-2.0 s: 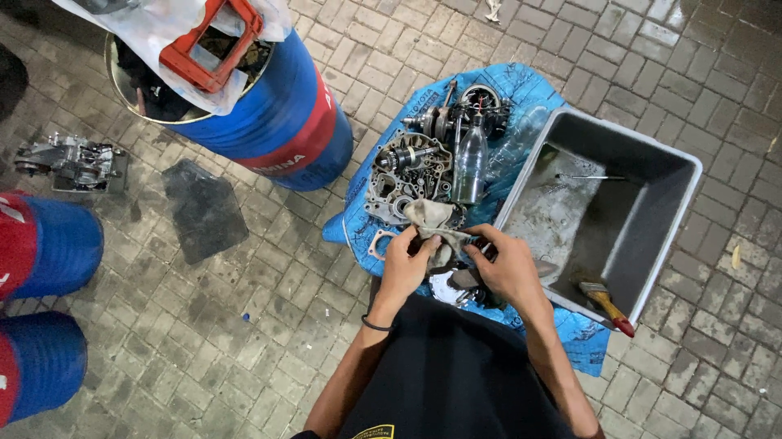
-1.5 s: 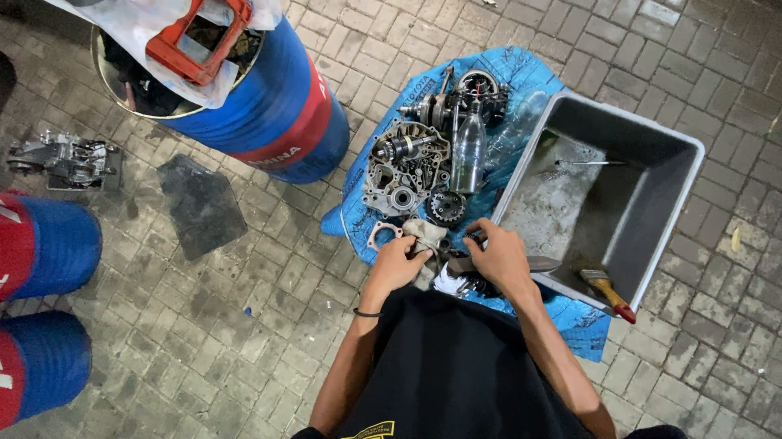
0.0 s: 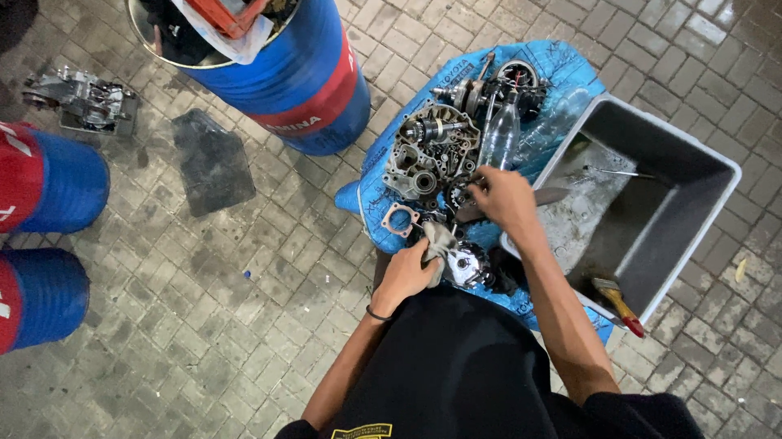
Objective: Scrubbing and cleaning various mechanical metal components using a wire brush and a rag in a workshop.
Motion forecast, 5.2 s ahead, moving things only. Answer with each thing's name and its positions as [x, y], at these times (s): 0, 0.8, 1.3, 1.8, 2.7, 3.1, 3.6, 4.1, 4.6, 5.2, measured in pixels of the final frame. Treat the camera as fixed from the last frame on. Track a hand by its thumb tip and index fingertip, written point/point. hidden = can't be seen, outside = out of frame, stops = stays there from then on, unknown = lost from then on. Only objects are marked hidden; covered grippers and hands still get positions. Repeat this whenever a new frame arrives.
beige cloth rag: [436, 241] hidden hidden hidden [483, 248] stops
wooden wire brush: [511, 204] [552, 271] [545, 266] [572, 294] [568, 298] [530, 285] [538, 302] [541, 336] [530, 335] [545, 343]
flat metal washer ring: hidden hidden hidden hidden [473, 207] [491, 220] [512, 248] [510, 278] [519, 297] [517, 293]
left hand: [439, 262]/[430, 262] [519, 212]/[512, 211] [506, 210]/[516, 202] [504, 211]/[511, 193] [480, 208]/[479, 205] [488, 223]/[484, 215] [508, 260]/[508, 240] [500, 281]/[497, 276] [516, 299]/[510, 291] [507, 293]/[500, 296]
right hand: [471, 190]/[474, 181] [533, 230]/[530, 224] [532, 225]/[529, 224] [526, 275]/[534, 273] [527, 278]/[536, 274] [526, 251]/[521, 245] [520, 245]/[516, 258] [527, 274]/[511, 285] [539, 264]/[525, 288] [577, 274]/[532, 300]

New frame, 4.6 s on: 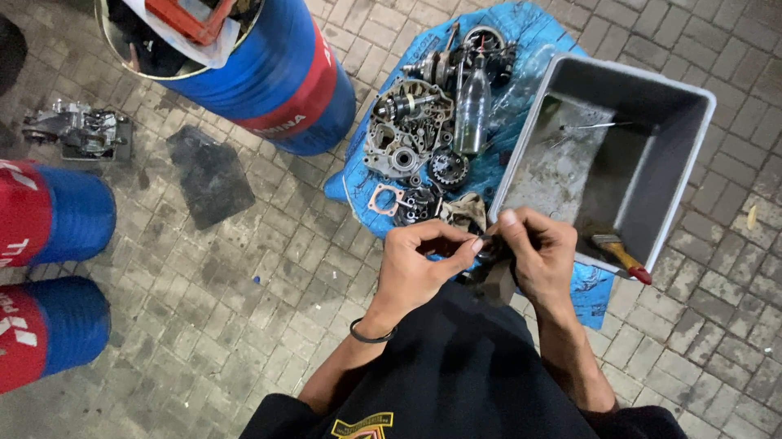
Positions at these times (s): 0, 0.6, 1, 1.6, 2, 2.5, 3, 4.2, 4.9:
wooden wire brush: [499, 278] [466, 317] hidden [555, 271] hidden [585, 243] hidden hidden [498, 381]
flat metal washer ring: [484, 241] [478, 236] [476, 243] [471, 267] [475, 271] [477, 266] [488, 247] [499, 273] [480, 255]
left hand: [478, 242]/[475, 237] [468, 237]/[464, 242] [468, 239]/[464, 260] [459, 262]/[457, 282] [463, 264]/[459, 285] [468, 266]/[471, 282] [482, 240]/[467, 274] [485, 269]/[480, 302] [467, 254]/[468, 286]
right hand: [500, 207]/[490, 234] [531, 208]/[495, 243] [480, 228]/[478, 250] [558, 184]/[551, 209] [524, 214]/[534, 245] [539, 180]/[558, 219] [492, 245]/[496, 256] [509, 265]/[506, 270] [516, 238]/[507, 274]

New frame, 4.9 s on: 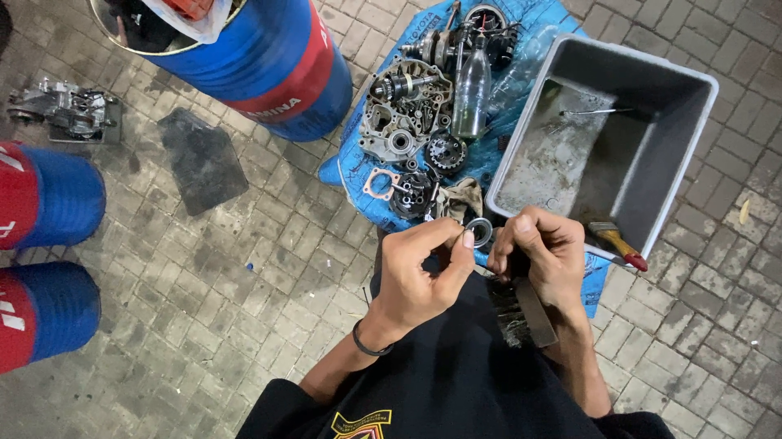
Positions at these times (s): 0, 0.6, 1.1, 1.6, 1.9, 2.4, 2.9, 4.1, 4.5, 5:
beige cloth rag: [459, 199] [459, 199] [459, 199] [459, 199] [465, 191] [440, 204] [464, 234] [497, 325] [489, 315] [448, 352]
wooden wire brush: [525, 305] [508, 208] [452, 149] [452, 168] stops
flat metal washer ring: [479, 232] [419, 203] [417, 207] [421, 202] [439, 206] [427, 215] [480, 247] [488, 237] [485, 242] hidden
left hand: [466, 230]/[466, 263] [408, 204]/[412, 230] [409, 208]/[413, 235] [410, 200]/[417, 229] [429, 204]/[436, 232] [418, 215]/[425, 241] [473, 240]/[471, 268] [481, 253]/[467, 260] [471, 228]/[481, 198] [451, 214]/[452, 245]
right hand: [517, 216]/[506, 254] [568, 150]/[499, 171] [449, 157]/[462, 138] [452, 190]/[456, 201] [433, 216]/[445, 203] [496, 196]/[499, 196] [524, 206]/[527, 209] [498, 232]/[498, 255] [498, 232]/[501, 246] [492, 226]/[482, 237]

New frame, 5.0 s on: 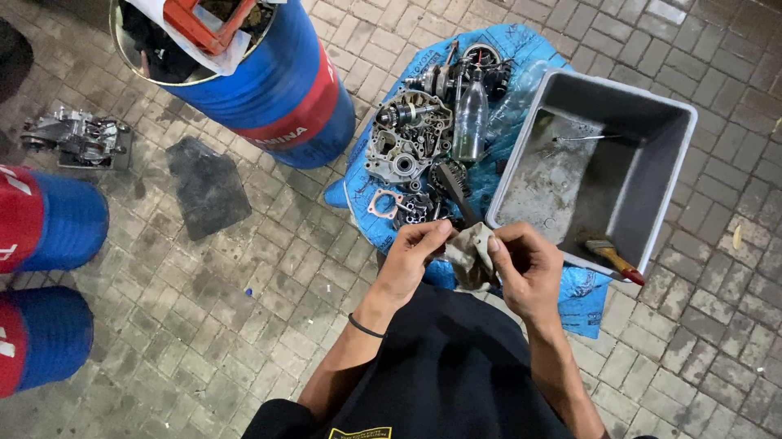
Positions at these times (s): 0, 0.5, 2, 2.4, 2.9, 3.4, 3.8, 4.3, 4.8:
beige cloth rag: [470, 256] [439, 290] [494, 274] [530, 274] [490, 211] [367, 68] [321, 26] outside outside
left hand: [454, 222]/[455, 251] [444, 250]/[448, 273] [471, 253]/[473, 259] [489, 254]/[474, 277] [467, 213]/[477, 214] [437, 165]/[439, 212] [430, 164]/[439, 174] [408, 148]/[399, 185] [398, 160]/[377, 184]
right hand: [493, 234]/[483, 245] [457, 250]/[457, 272] [500, 249]/[486, 254] [495, 251]/[494, 263] [490, 204]/[484, 228] [458, 178]/[455, 200] [457, 161]/[446, 195] [427, 155]/[421, 182] [422, 151]/[406, 176]

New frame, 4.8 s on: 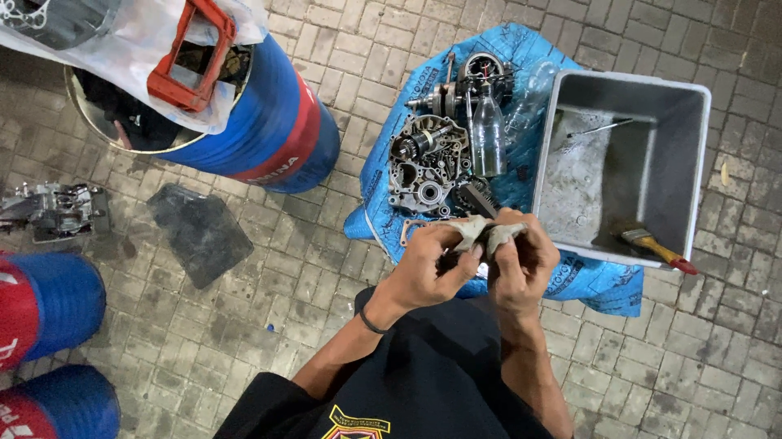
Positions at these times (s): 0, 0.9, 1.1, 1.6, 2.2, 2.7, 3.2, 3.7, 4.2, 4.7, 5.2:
beige cloth rag: [484, 235] [570, 239] [570, 234] [577, 244] [491, 260] [447, 238] [441, 211] [463, 239] hidden hidden hidden
wooden wire brush: [479, 201] [479, 201] [479, 201] [479, 201] [479, 201] [479, 201] [483, 203] [488, 197] [596, 223] [583, 225] [622, 276]
flat metal washer ring: hidden [603, 219] [624, 210] [626, 212] [545, 238] hidden hidden hidden hidden hidden hidden
small metal bushing nut: hidden hidden hidden hidden hidden hidden hidden hidden hidden [528, 186] [570, 217]
left hand: [488, 242]/[462, 264] [578, 243]/[572, 223] [581, 235]/[570, 227] [594, 236]/[579, 253] [495, 259]/[488, 276] [436, 231]/[434, 263] [440, 202]/[432, 230] [462, 220]/[444, 232] [512, 202]/[507, 205] [534, 196]/[535, 171] [571, 224]/[580, 193]
right hand: [506, 225]/[489, 249] [611, 204]/[610, 216] [637, 196]/[632, 210] [641, 204]/[633, 211] [550, 229]/[550, 234] [497, 256]/[501, 256] [492, 230]/[495, 220] [497, 218]/[508, 191] [602, 235]/[612, 211] [635, 221]/[586, 204] [626, 215]/[584, 212]

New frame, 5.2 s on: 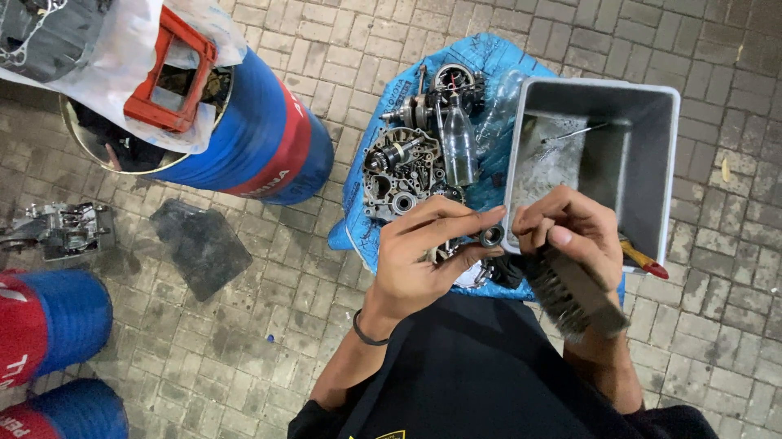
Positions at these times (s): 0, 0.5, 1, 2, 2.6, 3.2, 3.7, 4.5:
wooden wire brush: [569, 288] [552, 319] [545, 322] [571, 294] [544, 327] [561, 317] [594, 219] [540, 301]
small metal bushing nut: [491, 235] [511, 262] [502, 262] [499, 262] [509, 265] [508, 255] [508, 271] [482, 236]
left hand: [495, 241]/[497, 212] [514, 268]/[512, 236] [505, 280]/[504, 245] [492, 250]/[494, 250] [506, 247]/[500, 262] [500, 243]/[495, 253] [508, 260]/[498, 211] [476, 223]/[494, 208]
right hand: [553, 231]/[521, 226] [513, 250]/[498, 236] [508, 261]/[491, 268] [577, 238]/[566, 231] [533, 336]/[527, 331] [591, 319]/[569, 317] [639, 179]/[636, 186] [532, 248]/[520, 244]

